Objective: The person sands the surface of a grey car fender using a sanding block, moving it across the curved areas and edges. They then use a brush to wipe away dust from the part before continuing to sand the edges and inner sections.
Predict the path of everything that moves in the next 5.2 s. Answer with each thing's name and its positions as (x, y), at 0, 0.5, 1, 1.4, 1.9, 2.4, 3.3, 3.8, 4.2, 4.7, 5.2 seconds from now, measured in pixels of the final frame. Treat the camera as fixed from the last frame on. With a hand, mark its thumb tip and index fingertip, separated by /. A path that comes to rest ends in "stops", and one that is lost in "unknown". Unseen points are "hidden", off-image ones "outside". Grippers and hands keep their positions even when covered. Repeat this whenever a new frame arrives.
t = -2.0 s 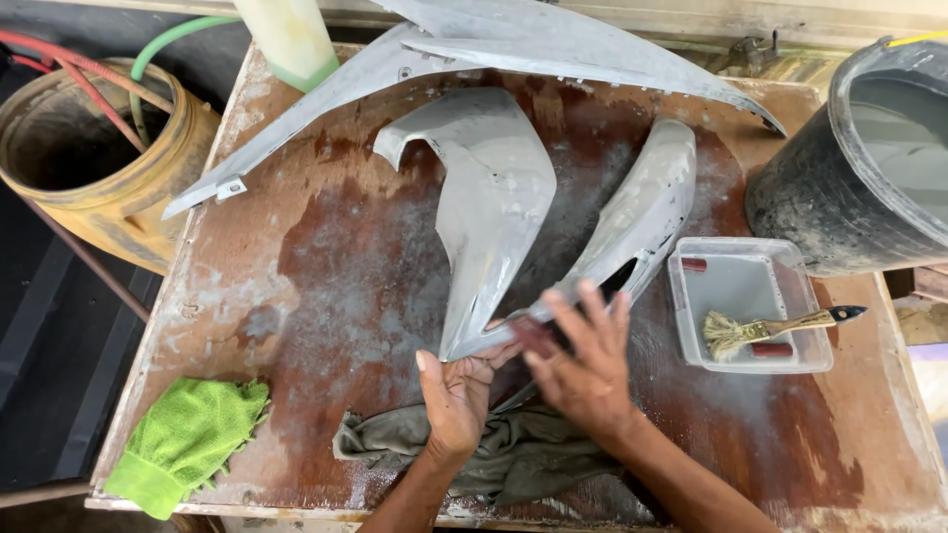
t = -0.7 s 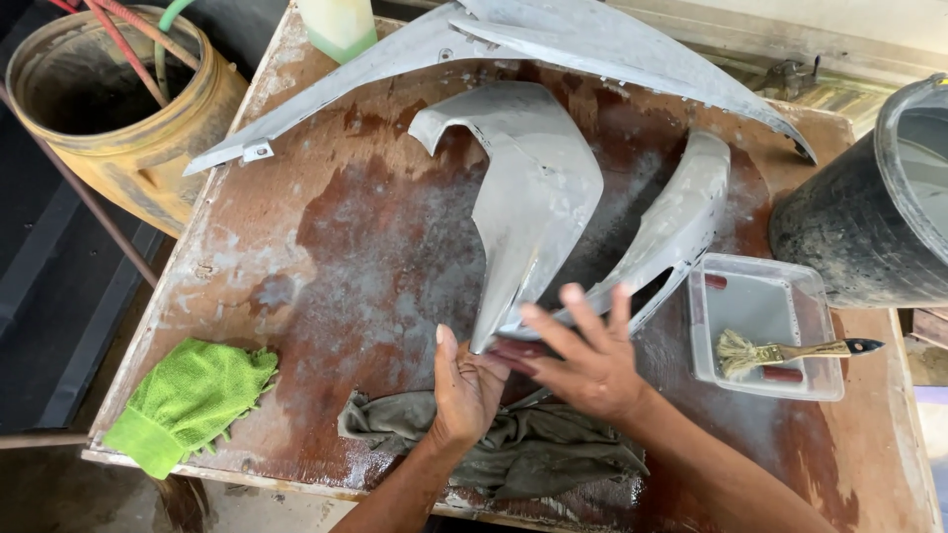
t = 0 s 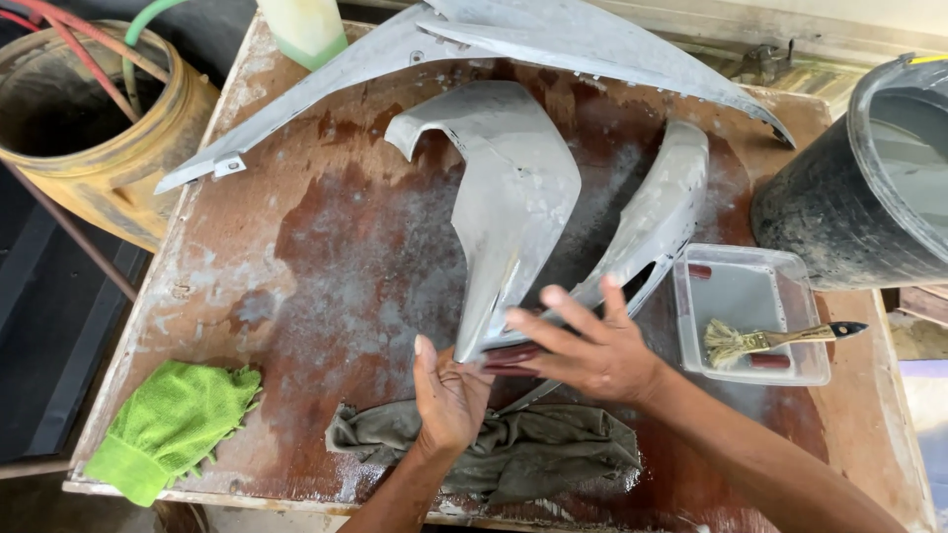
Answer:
grey zigzag-shaped fender panel: (587, 286) (597, 280) (594, 284) (601, 274) (591, 270) (592, 269) (602, 271) stops
dark red sanding block: (512, 355) (531, 344) (590, 317) (661, 246) (646, 257) (642, 245) (657, 217) (670, 206) (657, 206) (665, 217) (656, 233)
left hand: (416, 342)/(496, 330) (417, 334)/(503, 320) (417, 337)/(500, 323) (433, 331)/(513, 309) (427, 328)/(501, 312) (436, 329)/(506, 313) (437, 335)/(508, 318) stops
right hand: (528, 341)/(501, 347) (549, 343)/(541, 340) (576, 325)/(573, 301) (644, 270)/(645, 241) (626, 280)/(631, 247) (632, 273)/(631, 243) (649, 243)/(638, 232) (660, 232)/(655, 244) (654, 227)/(646, 252) (661, 240)/(645, 243) (654, 258)/(641, 261)

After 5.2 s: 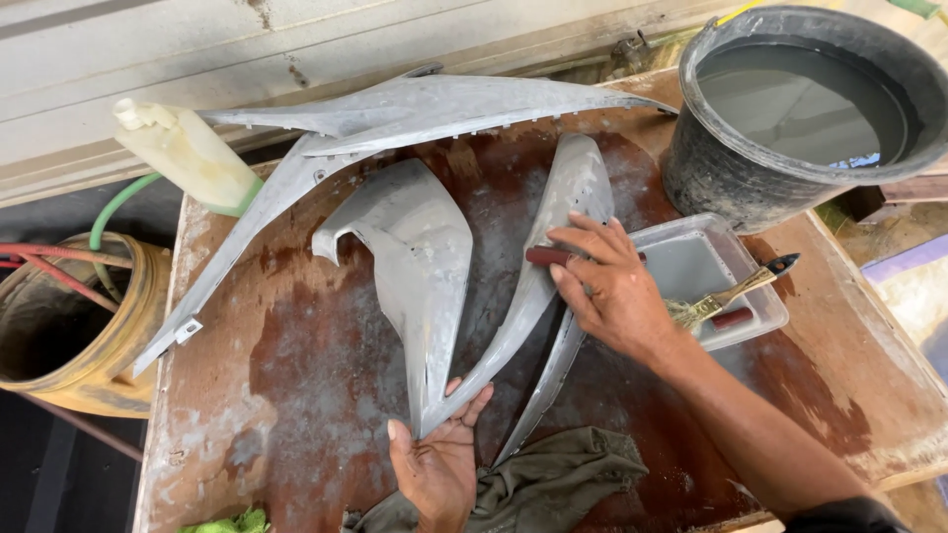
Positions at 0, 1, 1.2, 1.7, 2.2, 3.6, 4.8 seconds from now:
dark red sanding block: (550, 256) (549, 272) (510, 347) (509, 364) (529, 338) (499, 381) (520, 351)
right hand: (556, 279)/(549, 284) (551, 297)/(544, 297) (523, 361)/(506, 346) (520, 374)/(500, 350) (533, 349)/(516, 325) (507, 391)/(490, 363) (515, 369)/(503, 357)

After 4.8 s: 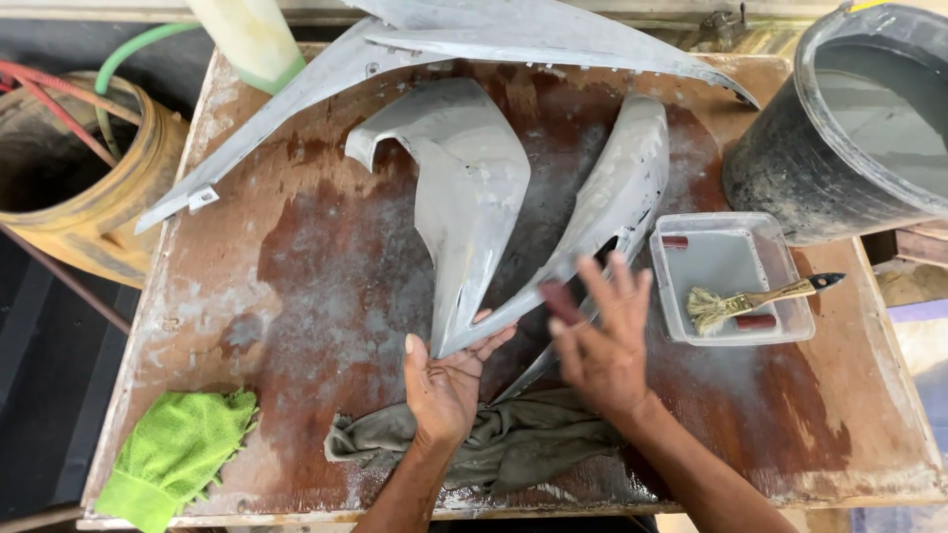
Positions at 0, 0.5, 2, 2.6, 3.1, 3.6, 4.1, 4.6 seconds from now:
grey zigzag-shaped fender panel: (560, 264) (562, 265) (556, 271) (565, 265) (564, 269) (567, 262) (560, 258) (546, 245)
dark red sanding block: (560, 302) (540, 317) (560, 295) (627, 219) (613, 212) (585, 235) (616, 219) (725, 223)
left hand: (414, 339)/(488, 312) (409, 343)/(474, 312) (402, 347)/(478, 321) (407, 344)/(480, 319) (408, 346)/(483, 321) (407, 347)/(475, 321) (422, 334)/(483, 312) (464, 346)/(514, 333)
right hand: (551, 319)/(541, 304) (531, 328)/(524, 329) (553, 308)/(540, 295) (612, 248)/(606, 252) (604, 237)/(596, 241) (587, 257)/(579, 264) (616, 242)/(609, 248) (722, 242)/(705, 237)

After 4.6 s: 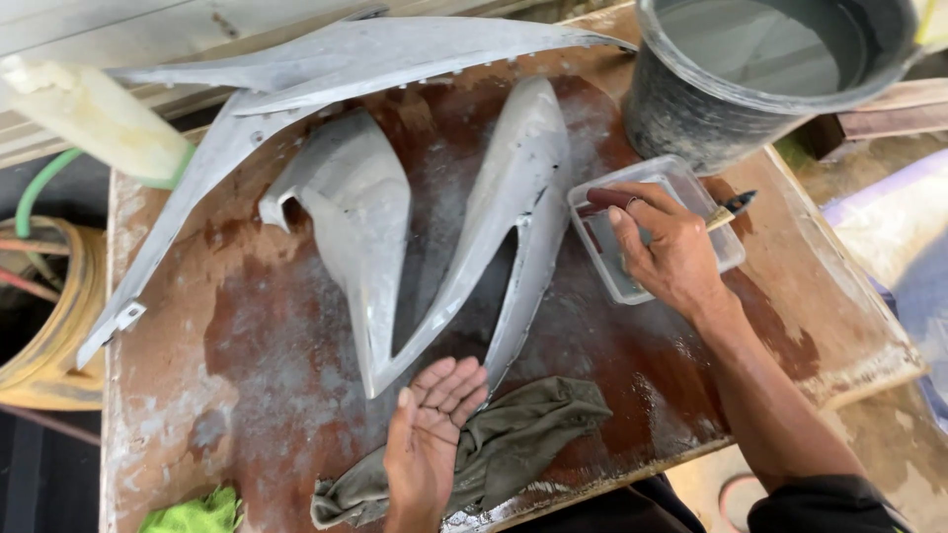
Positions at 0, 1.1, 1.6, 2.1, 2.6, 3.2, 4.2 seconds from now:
grey zigzag-shaped fender panel: (467, 266) (467, 266) (467, 266) (467, 266) (476, 245) (451, 248) (455, 238)
dark red sanding block: (612, 198) hidden (696, 207) hidden hidden hidden (478, 304)
wooden-handled paintbrush: (715, 221) (677, 250) (694, 213) (705, 177) (426, 297) (553, 204) (479, 318)
left hand: (405, 391)/(453, 362) (656, 268)/(655, 237) (670, 244)/(674, 222) (572, 236)/(582, 208) (366, 357)/(358, 333) (340, 337)/(320, 318) (361, 327)/(329, 306)
right hand: (614, 217)/(599, 216) (705, 252)/(694, 241) (697, 234)/(695, 210) (684, 190)/(690, 185) (415, 305)/(418, 293) (531, 212)/(538, 210) (467, 317)/(471, 312)

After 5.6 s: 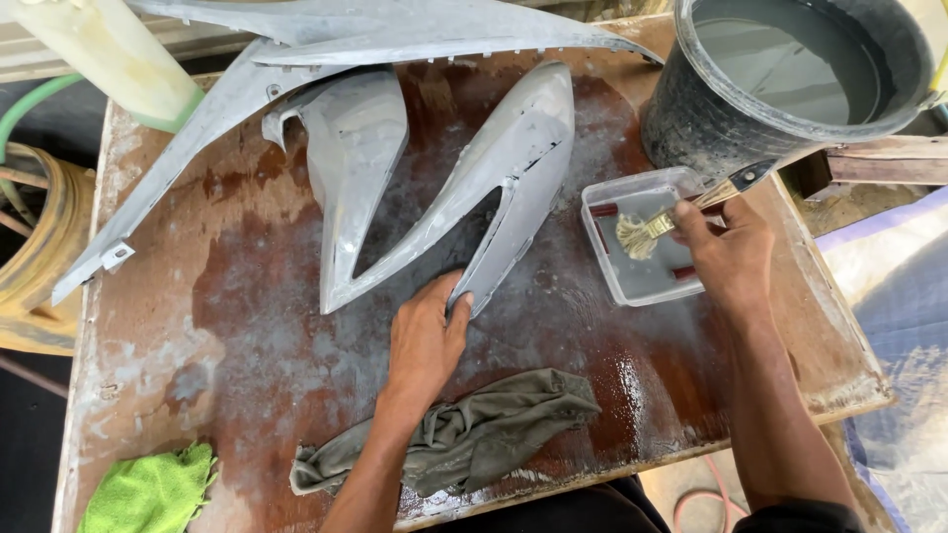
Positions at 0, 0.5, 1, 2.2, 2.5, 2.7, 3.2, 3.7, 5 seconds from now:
dark red sanding block: hidden hidden hidden (462, 302) (485, 262) (441, 326) (434, 334) (414, 362) (405, 364)
wooden-handled paintbrush: (696, 204) (682, 207) (658, 221) (627, 235) stops
left hand: (462, 303)/(464, 275) (628, 274)/(644, 224) (646, 296)/(628, 268) (422, 340)/(428, 324) (401, 365)/(407, 344) (397, 372)/(404, 341) (399, 380)/(394, 328) (397, 380)/(389, 323) (356, 360)/(359, 313)
right hand: (682, 212)/(689, 210) (658, 213)/(670, 217) (676, 241)/(682, 244) (459, 316)/(467, 312) (478, 284)/(488, 285) (443, 337)/(452, 340) (436, 347)/(445, 346) (422, 367)/(431, 367) (416, 371)/(425, 370)

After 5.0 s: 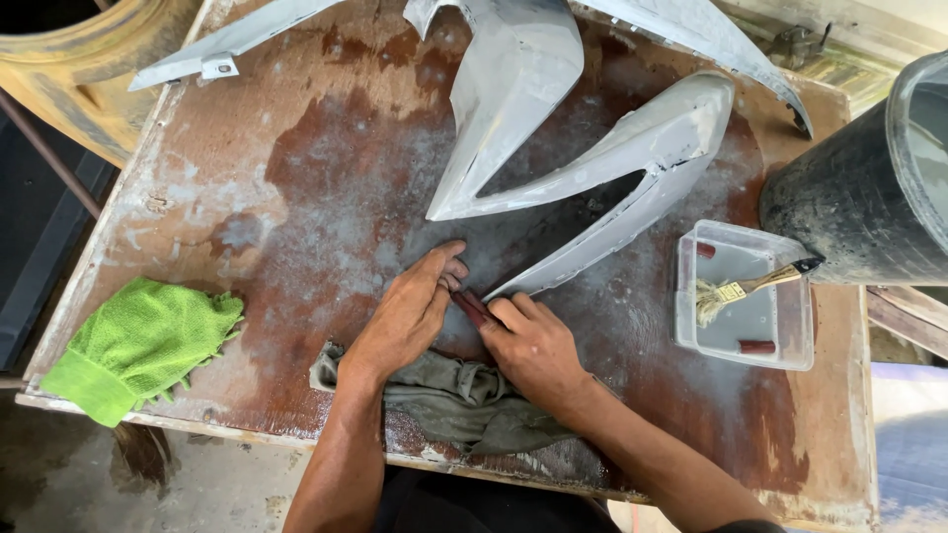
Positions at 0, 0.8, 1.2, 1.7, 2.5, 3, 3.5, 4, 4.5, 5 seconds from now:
grey zigzag-shaped fender panel: (573, 178) (562, 187) (555, 179) (513, 167) (525, 168) (519, 171) (514, 173) stops
dark red sanding block: (472, 308) (554, 258) (616, 221) (582, 229) (561, 255) (551, 263) (544, 271) (527, 277) (535, 276) (505, 293)
left hand: (437, 282)/(457, 238) (483, 303)/(504, 285) (482, 305)/(497, 290) (507, 279)/(516, 262) (529, 280)/(545, 264) (525, 284)/(538, 270) (519, 287)/(537, 270) (505, 294)/(530, 270) (499, 304)/(526, 270) (494, 310)/(521, 248)
right hand: (484, 319)/(488, 322) (551, 278)/(558, 289) (604, 243)/(608, 234) (577, 236)/(591, 257) (556, 262)/(557, 263) (544, 269)/(546, 270) (541, 274)/(543, 277) (526, 284)/(530, 283) (530, 284)/(533, 284) (511, 297)/(513, 295)

